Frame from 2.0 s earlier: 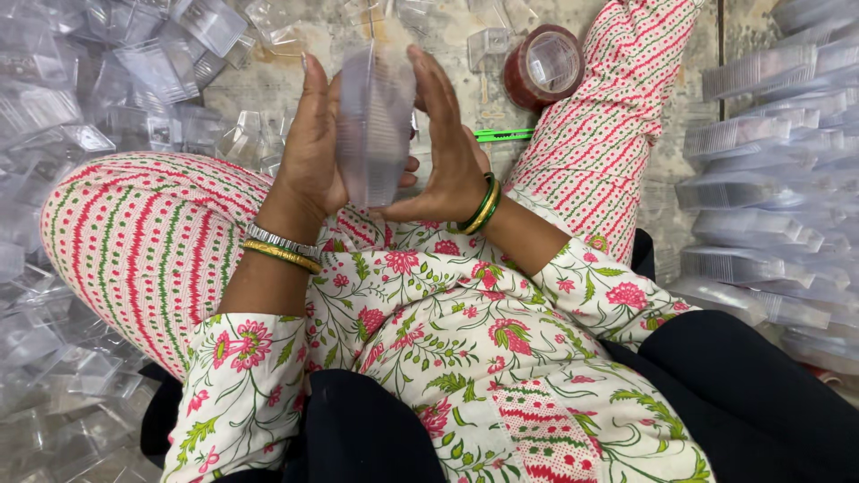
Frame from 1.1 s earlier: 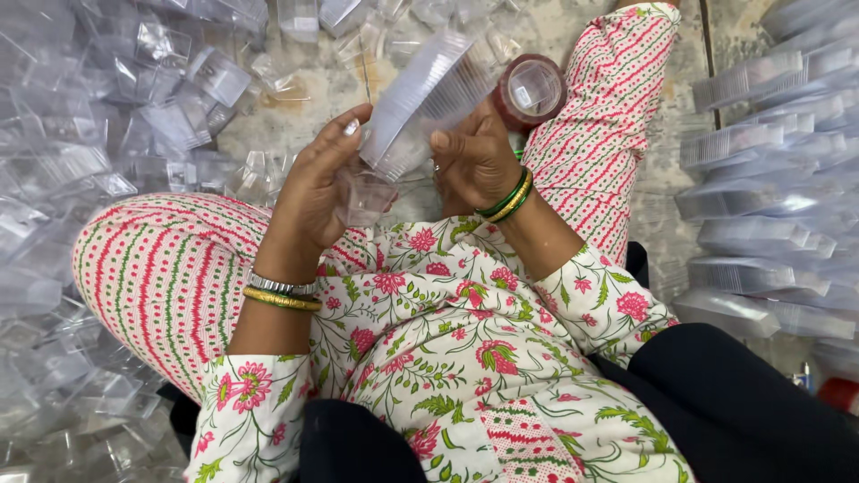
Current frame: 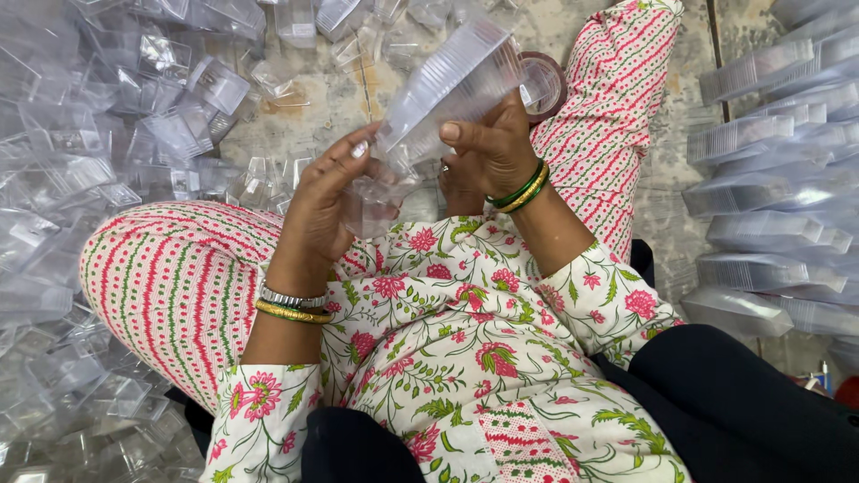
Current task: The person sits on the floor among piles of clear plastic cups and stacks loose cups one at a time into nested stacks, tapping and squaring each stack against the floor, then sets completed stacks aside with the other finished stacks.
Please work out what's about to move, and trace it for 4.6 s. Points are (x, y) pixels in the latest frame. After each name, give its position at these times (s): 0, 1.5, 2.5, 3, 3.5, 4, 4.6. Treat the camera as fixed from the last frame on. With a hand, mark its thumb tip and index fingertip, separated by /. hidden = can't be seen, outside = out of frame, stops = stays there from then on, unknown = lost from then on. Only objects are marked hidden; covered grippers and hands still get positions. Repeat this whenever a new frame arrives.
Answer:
stack of nested clear plastic cups: (447, 91) (499, 62) (579, 53) (575, 44) (364, 167) (355, 168) (383, 192)
left hand: (362, 153)/(382, 128) (364, 176)/(392, 159) (340, 151)/(379, 151) (356, 157)/(380, 154) (316, 146)/(364, 141) (285, 136)/(360, 134) (316, 141)/(394, 153)
right hand: (447, 133)/(464, 42) (474, 125)/(531, 16) (545, 69)/(630, 25) (537, 58)/(628, 16) (391, 168)/(392, 108) (415, 160)/(410, 134) (430, 104)/(405, 129)

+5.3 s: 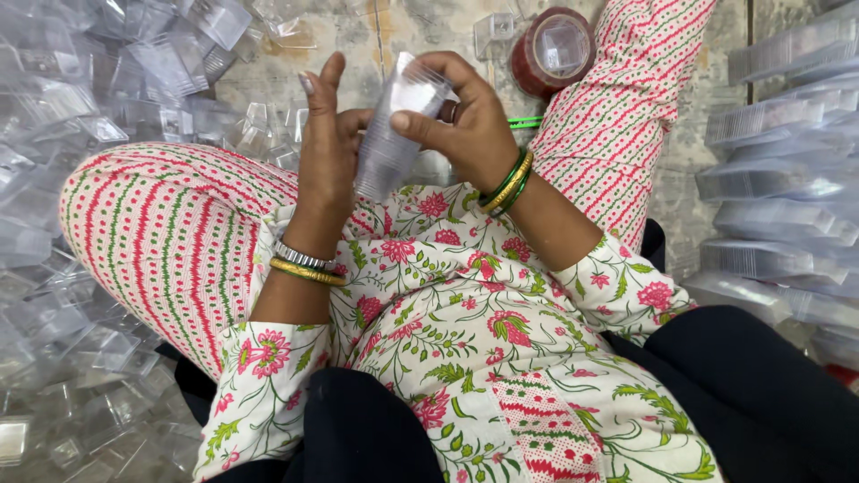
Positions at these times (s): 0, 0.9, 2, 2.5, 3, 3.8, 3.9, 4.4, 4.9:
stack of nested clear plastic cups: (399, 127) (410, 101) (444, 74) (450, 69) (445, 74) (466, 57) (470, 55) (478, 58) (459, 68)
left hand: (306, 81)/(341, 61) (355, 102)/(376, 69) (411, 147)/(378, 75) (412, 145)/(380, 70) (405, 135)/(388, 87) (419, 157)/(393, 65) (418, 157)/(397, 75) (409, 146)/(381, 64) (418, 139)/(402, 102)
right hand: (402, 118)/(412, 67) (421, 139)/(446, 17) (457, 117)/outside (460, 108)/outside (471, 101)/(482, 4) (496, 78)/outside (498, 78)/outside (498, 86)/(494, 1) (474, 105)/(484, 7)

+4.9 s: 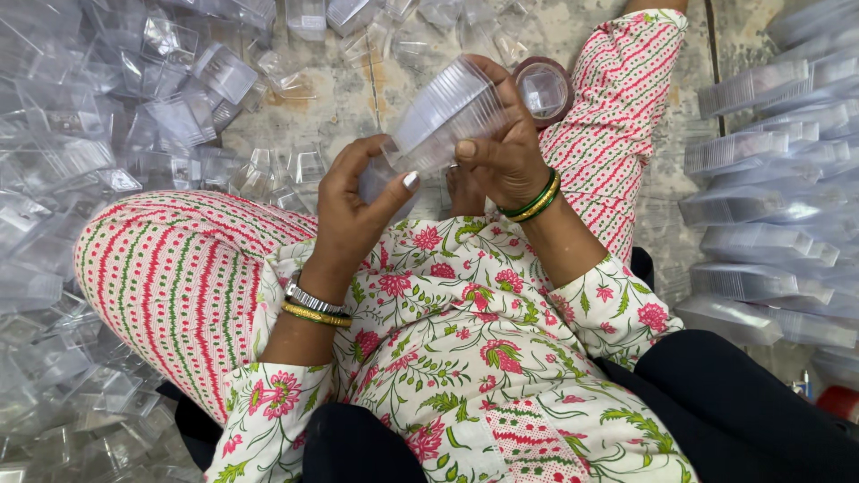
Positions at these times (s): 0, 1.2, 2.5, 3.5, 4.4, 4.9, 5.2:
stack of nested clear plastic cups: (447, 115) (463, 96) (498, 86) (474, 99) (470, 102) (481, 91) (486, 92)
clear plastic cup: hidden (399, 143) (350, 129) (398, 140) (400, 138) stops
left hand: (411, 179)/(395, 146) (391, 175)/(383, 146) (342, 148)/(341, 118) (383, 160)/(389, 129) stops
right hand: (461, 148)/(468, 62) (485, 117)/(493, 46) (502, 121)/(525, 40) (483, 129)/(484, 70) (479, 127)/(475, 77) (490, 119)/(488, 67) (497, 116)/(490, 68)

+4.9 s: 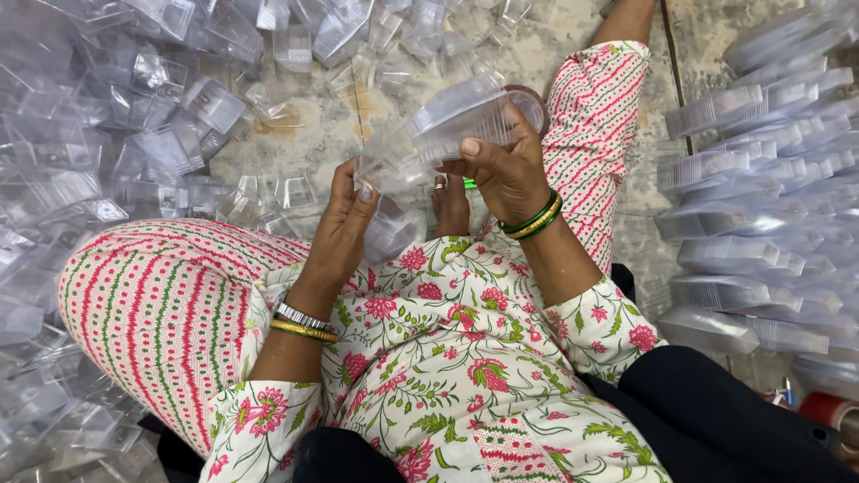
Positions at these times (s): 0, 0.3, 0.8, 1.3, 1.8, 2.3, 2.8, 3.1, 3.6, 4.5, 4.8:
stack of nested clear plastic cups: (460, 119) (464, 120) (463, 120) (463, 120) (461, 121) (383, 206) (383, 240) (307, 195) (217, 133) (187, 143) (209, 137)
clear plastic cup: (389, 164) (388, 161) (391, 159) (390, 161) (377, 161) (340, 140) (425, 133) (518, 118) (521, 112) hidden hidden
left hand: (370, 185)/(380, 159) (371, 187)/(378, 157) (373, 186)/(377, 154) (370, 186)/(377, 158) (356, 182)/(358, 154) (327, 177)/(318, 152) (352, 192)/(383, 185) (246, 177)/(307, 139) (157, 135)/(154, 103) (133, 143)/(113, 114) (141, 137)/(144, 105)
right hand: (469, 145)/(466, 96) (475, 142)/(468, 98) (475, 146)/(471, 100) (475, 143)/(464, 101) (490, 130)/(458, 118) (405, 202)/(393, 161) (437, 160)/(438, 144) (521, 120)/(533, 113) (501, 116)/(523, 96) (349, 92)/(334, 81) (374, 97)/(376, 94)

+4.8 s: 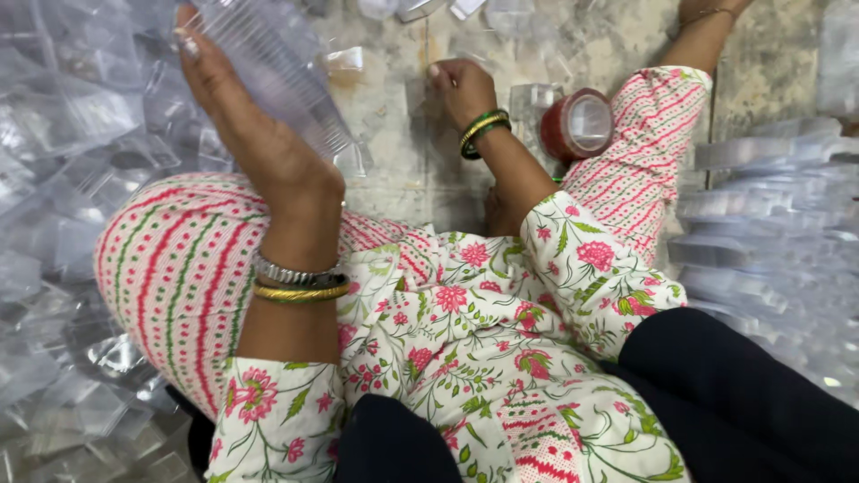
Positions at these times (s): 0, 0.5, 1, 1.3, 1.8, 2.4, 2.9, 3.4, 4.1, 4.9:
stack of nested clear plastic cups: (272, 78) (258, 77) (263, 77) (265, 90) (267, 85) (281, 75) (290, 78) (285, 75) (344, 114) (409, 189)
clear plastic cup: hidden hidden hidden (434, 152) (433, 160) (409, 168) (366, 97) (375, 112) (437, 85) (481, 120)
left hand: (200, 63)/(197, 20) (191, 60)/(184, 17) (194, 54)/(187, 10) (195, 67)/(199, 18) (203, 57)/(192, 21) (212, 52)/(205, 10) (229, 41)/(219, 5) (222, 47)/(206, 14) (303, 44)/(340, 39) (411, 154)/(432, 136)
right hand: (428, 63)/(428, 59) (425, 73)/(432, 54) (449, 115)/(428, 89) (445, 119)/(453, 115) (453, 30)/(467, 21) (416, 162)/(413, 157) (348, 107)/(356, 91) (371, 108)/(374, 97) (455, 107)/(452, 83) (507, 149)/(513, 127)

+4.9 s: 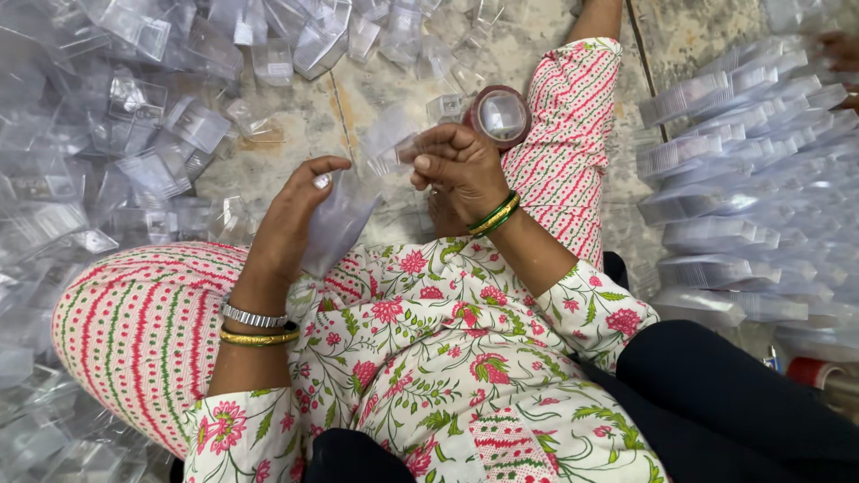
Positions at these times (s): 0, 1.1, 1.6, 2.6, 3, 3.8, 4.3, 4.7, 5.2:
stack of nested clear plastic cups: (336, 219) (342, 223) (325, 216) (315, 220) (319, 221) (336, 219) (352, 224) (351, 227) (330, 196)
clear plastic cup: (391, 142) (405, 139) (418, 129) (503, 116) (498, 116) (488, 112) (506, 113) stops
clear square plastic cup: (446, 110) (446, 110) (446, 110) (446, 110) (446, 110) (446, 110) (446, 110) (446, 110) (412, 136)
left hand: (325, 188)/(345, 168) (306, 177)/(361, 157) (284, 174)/(335, 149) (277, 181)/(323, 157) (283, 181)/(328, 159) (304, 178)/(348, 159) (350, 193)/(349, 163) (345, 179)/(360, 164) (271, 148)/(323, 137)
right hand: (423, 161)/(424, 140) (439, 153)/(433, 142) (449, 147)/(449, 135) (523, 116)/(521, 104) (519, 114)/(519, 105) (491, 101)/(488, 93) (397, 181)/(384, 176) (396, 185)/(379, 194) (408, 148)/(414, 131)

